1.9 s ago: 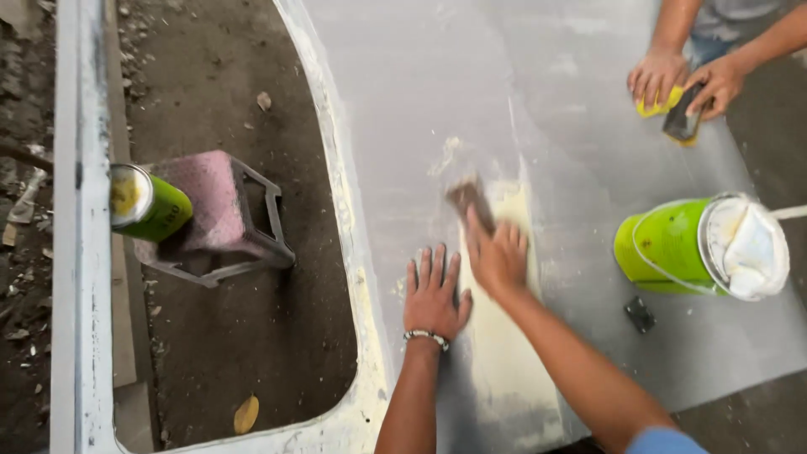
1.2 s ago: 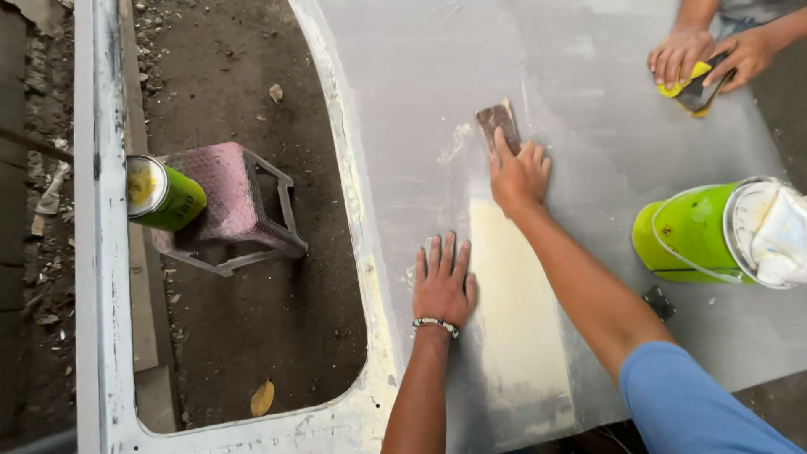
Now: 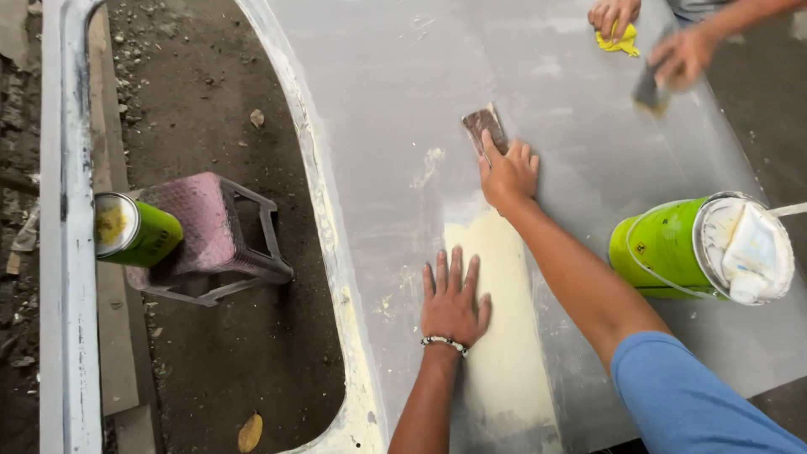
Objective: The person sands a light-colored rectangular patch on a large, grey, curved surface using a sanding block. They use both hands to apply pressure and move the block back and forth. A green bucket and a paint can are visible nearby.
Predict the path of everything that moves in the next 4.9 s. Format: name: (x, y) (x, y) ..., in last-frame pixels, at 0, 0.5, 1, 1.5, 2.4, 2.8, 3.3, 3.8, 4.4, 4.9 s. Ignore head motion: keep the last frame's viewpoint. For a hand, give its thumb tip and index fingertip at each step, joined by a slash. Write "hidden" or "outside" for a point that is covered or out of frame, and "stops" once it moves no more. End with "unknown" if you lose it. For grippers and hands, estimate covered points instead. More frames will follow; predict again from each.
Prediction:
reddish-brown sanding block: (489, 139) (495, 148) (487, 196) (495, 229) (501, 235) (508, 268) (510, 236) (511, 221) (490, 297) (484, 291)
left hand: (482, 294)/(468, 255) (483, 295)/(472, 255) (477, 291)/(463, 251) (474, 284)/(462, 248) (474, 283)/(462, 248) (475, 288)/(464, 251) (470, 286)/(463, 251) (468, 348)/(452, 308) (462, 346)/(453, 308) (462, 348)/(454, 309)
right hand: (479, 170)/(482, 142) (486, 183)/(489, 155) (480, 211)/(481, 180) (488, 241)/(489, 211) (493, 256)/(495, 225) (497, 285)/(501, 253) (501, 270)/(508, 239) (498, 256)/(507, 226) (485, 312)/(488, 280) (476, 310)/(482, 277)

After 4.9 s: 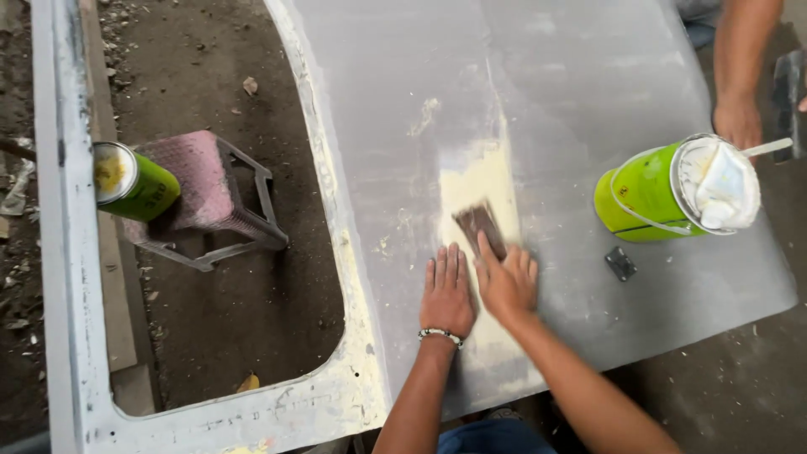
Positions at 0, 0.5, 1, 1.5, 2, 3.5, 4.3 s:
reddish-brown sanding block: (484, 235) (480, 198) (476, 163) (472, 146) (484, 122) (491, 189) (487, 214)
right hand: (477, 252)/(482, 222) (471, 226)/(475, 197) (470, 196)/(472, 168) (467, 183)/(468, 154) (475, 162)/(478, 133) (487, 209)/(485, 180) (488, 226)/(485, 198)

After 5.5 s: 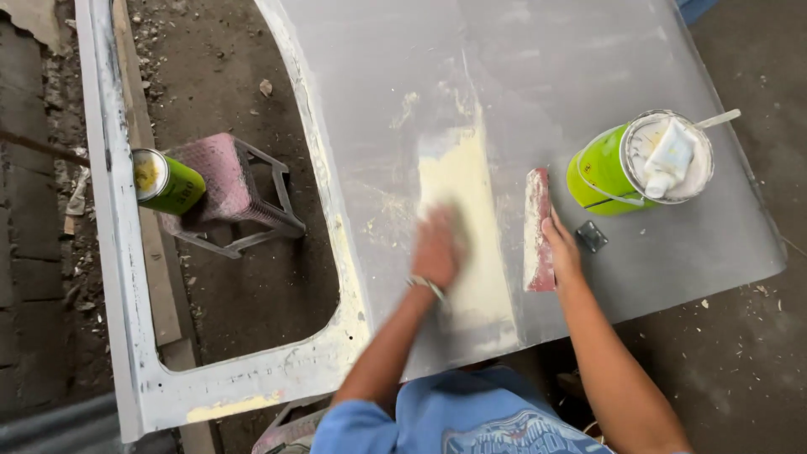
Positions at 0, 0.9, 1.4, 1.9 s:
reddish-brown sanding block: (538, 231) (546, 207) (547, 213) (539, 207)
left hand: (455, 244)/(441, 214) (506, 235)/(502, 202) (488, 212)/(484, 180) (458, 153)/(440, 126)
right hand: (544, 223)/(543, 208) (564, 193)/(527, 199) (562, 197)/(530, 200) (553, 195)/(521, 201)

